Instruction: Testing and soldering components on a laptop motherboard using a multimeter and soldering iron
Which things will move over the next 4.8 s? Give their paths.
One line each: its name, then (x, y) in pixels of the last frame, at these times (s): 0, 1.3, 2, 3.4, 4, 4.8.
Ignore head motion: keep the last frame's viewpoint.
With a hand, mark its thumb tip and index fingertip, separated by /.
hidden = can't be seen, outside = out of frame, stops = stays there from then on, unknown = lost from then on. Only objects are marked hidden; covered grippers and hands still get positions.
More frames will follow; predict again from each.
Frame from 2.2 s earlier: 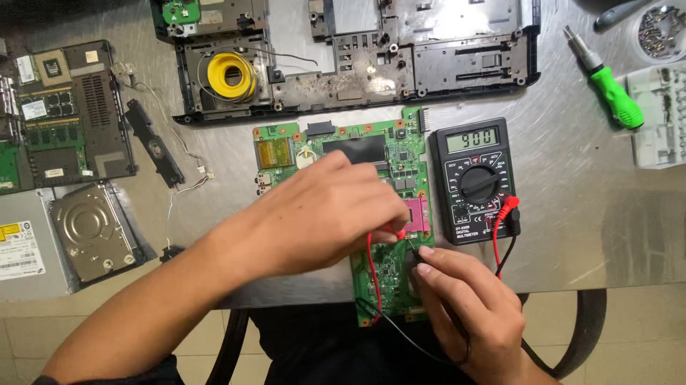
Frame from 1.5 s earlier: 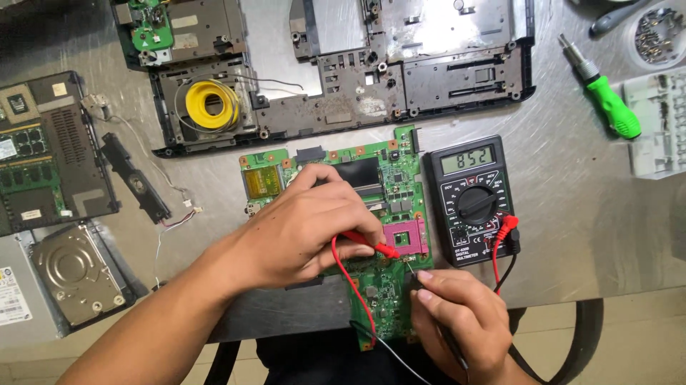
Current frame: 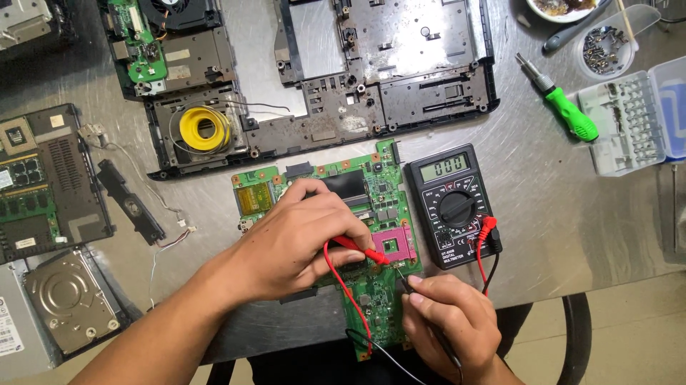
red multimeter probe: (361, 249) (364, 250) (363, 250) (365, 253) (389, 294) (388, 281)
black multimeter probe: (416, 299) (418, 301) (420, 300) (426, 301) (447, 281) (436, 282)
left hand: (365, 256)/(366, 246) (365, 258)/(366, 246) (365, 260)/(365, 246) (368, 258)/(366, 246) (380, 311)/(378, 310) (378, 294)/(379, 295)
right hand: (405, 303)/(415, 300) (404, 302)/(416, 302) (404, 300)/(418, 301) (407, 298)/(419, 301) (447, 289)/(470, 273) (430, 291)/(455, 281)

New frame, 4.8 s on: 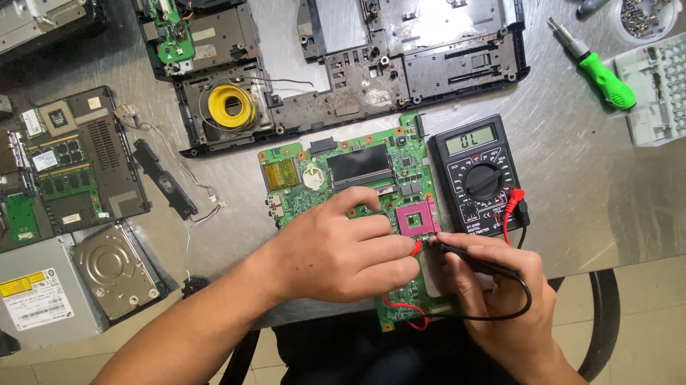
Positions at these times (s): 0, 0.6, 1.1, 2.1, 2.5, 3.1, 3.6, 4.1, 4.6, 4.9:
red multimeter probe: (415, 249) (416, 248) (417, 246) (417, 248) (422, 285) (472, 195) (619, 168) (584, 173) outside outside
black multimeter probe: (461, 253) (463, 256) (463, 257) (467, 262) (451, 298) (477, 190) (629, 160) (595, 166) outside (658, 282)
black digital multimeter: (479, 180) (479, 180) (479, 180) (479, 180) (479, 180) (478, 172) (609, 161) (565, 167) (583, 343) outside
left hand: (405, 261)/(405, 263) (406, 257)/(408, 259) (404, 252)/(409, 254) (405, 250)/(407, 255) (403, 306)/(415, 295) (386, 221)/(389, 202) (383, 230)/(393, 196) (393, 233)/(409, 224) (408, 311)/(428, 278) (408, 313)/(420, 282)
right hand: (455, 263)/(481, 252) (450, 263)/(477, 255) (453, 269)/(477, 259) (457, 270)/(483, 262) (440, 270)/(428, 244) (449, 203)/(487, 202) (562, 183)/(630, 192) (541, 189)/(598, 186) outside outside

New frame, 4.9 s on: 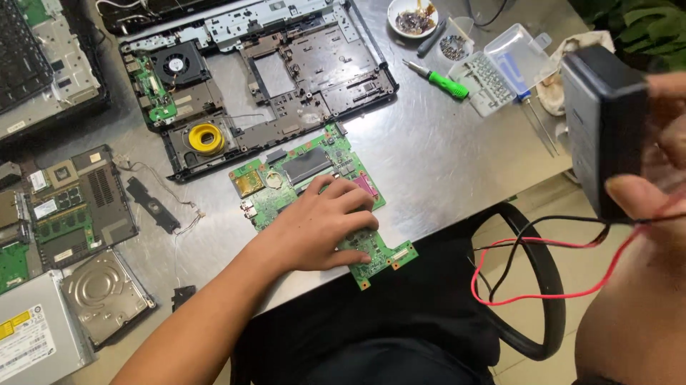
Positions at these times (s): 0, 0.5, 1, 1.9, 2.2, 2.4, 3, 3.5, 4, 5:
red multimeter probe: (673, 203) (452, 109) (468, 92) (447, 108) (457, 108) (461, 107) (457, 108) (441, 101) (435, 96) (407, 110)
black multimeter probe: (501, 166) (456, 104) (483, 91) (456, 93) (472, 95) (472, 104) (472, 109) (449, 99) hidden hidden
black digital multimeter: (606, 128) (449, 118) (458, 146) (458, 146) (458, 146) (458, 146) (458, 146) (452, 145) (452, 134) (457, 149)
left hand: (368, 262)/(369, 231) (368, 252)/(365, 223) (359, 220)/(358, 204) (361, 217)/(361, 202) (361, 218)/(362, 203) (362, 219)/(362, 205) (361, 221)/(363, 207) (360, 220)/(362, 208) (360, 218)/(360, 208) (350, 213)/(345, 170)
right hand: (618, 185)/(633, 108) (435, 140)/(469, 125) (472, 90)/(495, 109) (454, 95)/(452, 78) (471, 98)/(478, 93) (479, 106)/(479, 98) (468, 131)/(478, 105) (427, 161)/(439, 120) (427, 141)/(432, 114) (408, 125)/(404, 97)

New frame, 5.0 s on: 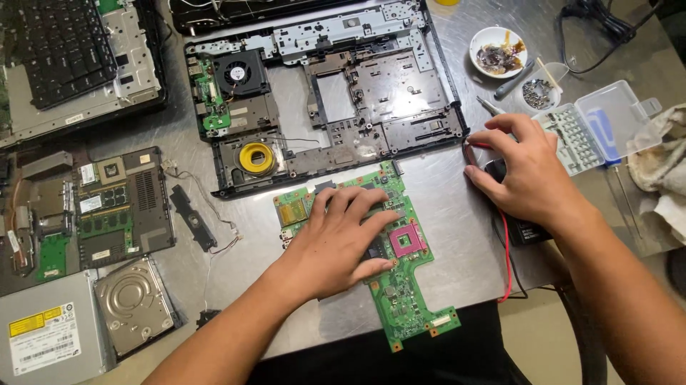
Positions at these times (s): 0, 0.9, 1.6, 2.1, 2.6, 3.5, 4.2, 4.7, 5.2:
red multimeter probe: (469, 155) (492, 144) stops
black digital multimeter: (519, 209) (520, 209) (529, 198) stops
green-handled soldering iron: hidden hidden hidden outside outside (606, 32) stops
yellow solder wire spool: (256, 157) (256, 157) (256, 157) (256, 157) (256, 157) (256, 157) (256, 157) (260, 161) (262, 143)
left hand: (391, 265)/(394, 216) (387, 266)/(392, 219) (365, 265)/(367, 225) (372, 264)/(379, 223) (387, 264)/(380, 224) (373, 260)/(388, 220) (360, 233)/(373, 185) (282, 172)/(274, 135) (282, 151)/(276, 120)
right hand: (469, 173)/(470, 142) (479, 159)/(496, 128) (449, 124)/(458, 88) outside outside (676, 10)/(668, 11) (668, 6)/(661, 15) (682, 8)/(661, 19) (675, 6)/(651, 24)

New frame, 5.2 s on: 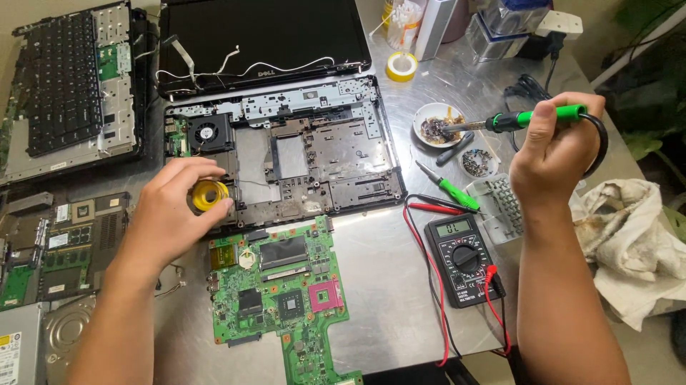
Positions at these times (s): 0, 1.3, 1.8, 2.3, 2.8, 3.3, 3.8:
green-handled soldering iron: (506, 122) (508, 124) (505, 126) (516, 123) stops
yellow solder wire spool: (209, 196) (189, 202) (190, 201) (178, 202) stops
left hand: (226, 203)/(223, 176) (207, 191)/(199, 179) (204, 196)/(197, 178) (200, 186)/(181, 162) (363, 153)/(366, 112) (409, 144)/(408, 112) (406, 132)/(409, 109)
right hand: (550, 103)/(545, 113) (560, 111)/(559, 116) (555, 111)/(552, 115) (562, 109)/(554, 110) (571, 112)/(561, 109) stops

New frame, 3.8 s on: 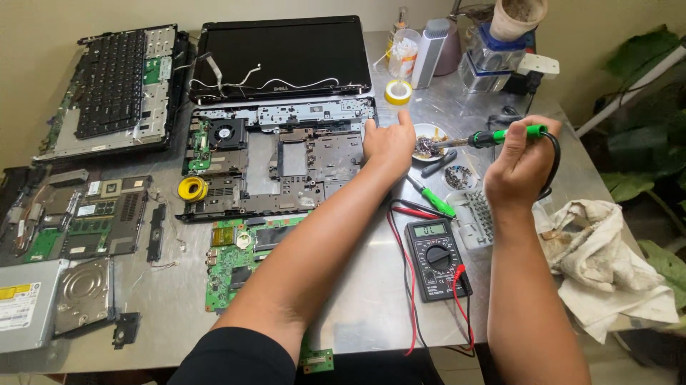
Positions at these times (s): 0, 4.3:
green-handled soldering iron: (485, 138) (454, 264)
left hand: (398, 146)/(401, 126) (259, 283)/(248, 251)
right hand: (521, 126)/(516, 129) (482, 257)/(483, 282)

